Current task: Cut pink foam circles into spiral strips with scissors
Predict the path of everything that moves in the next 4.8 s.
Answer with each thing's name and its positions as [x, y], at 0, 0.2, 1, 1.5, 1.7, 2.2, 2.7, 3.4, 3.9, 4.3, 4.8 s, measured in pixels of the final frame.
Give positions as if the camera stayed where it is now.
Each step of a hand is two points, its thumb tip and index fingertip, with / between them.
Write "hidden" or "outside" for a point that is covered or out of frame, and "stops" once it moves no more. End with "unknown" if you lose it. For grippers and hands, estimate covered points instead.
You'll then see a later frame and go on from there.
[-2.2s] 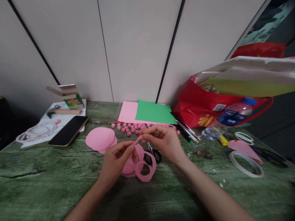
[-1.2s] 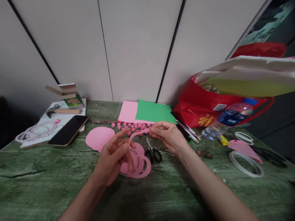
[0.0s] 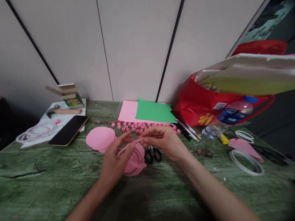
left hand: [133, 145]/[133, 133] [136, 145]/[138, 146] [135, 144]/[138, 146] [135, 145]/[138, 147] [134, 144]/[137, 148] [133, 144]/[137, 144] [133, 143]/[135, 139] stops

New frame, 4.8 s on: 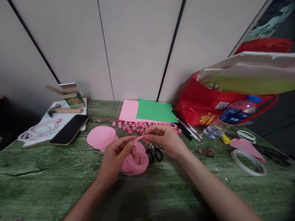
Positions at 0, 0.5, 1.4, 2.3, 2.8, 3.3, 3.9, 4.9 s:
pink spiral strip: [140, 157] [138, 156] [126, 150] [147, 144] [149, 139] [142, 137] [140, 143] [144, 135]
white and pink plush toy: hidden hidden [169, 217] [169, 217] [169, 217] [152, 201] [127, 178] [127, 178]
left hand: [133, 143]/[137, 138] [132, 142]/[135, 137] [128, 138]/[133, 134] [134, 153]/[141, 141] unknown
right hand: [145, 137]/[145, 134] [144, 138]/[142, 133] [135, 129]/[137, 125] [157, 131]/[156, 128] [150, 121]/[150, 119] [157, 119]/[156, 116] [140, 125]/[139, 124] [150, 126]/[150, 125]

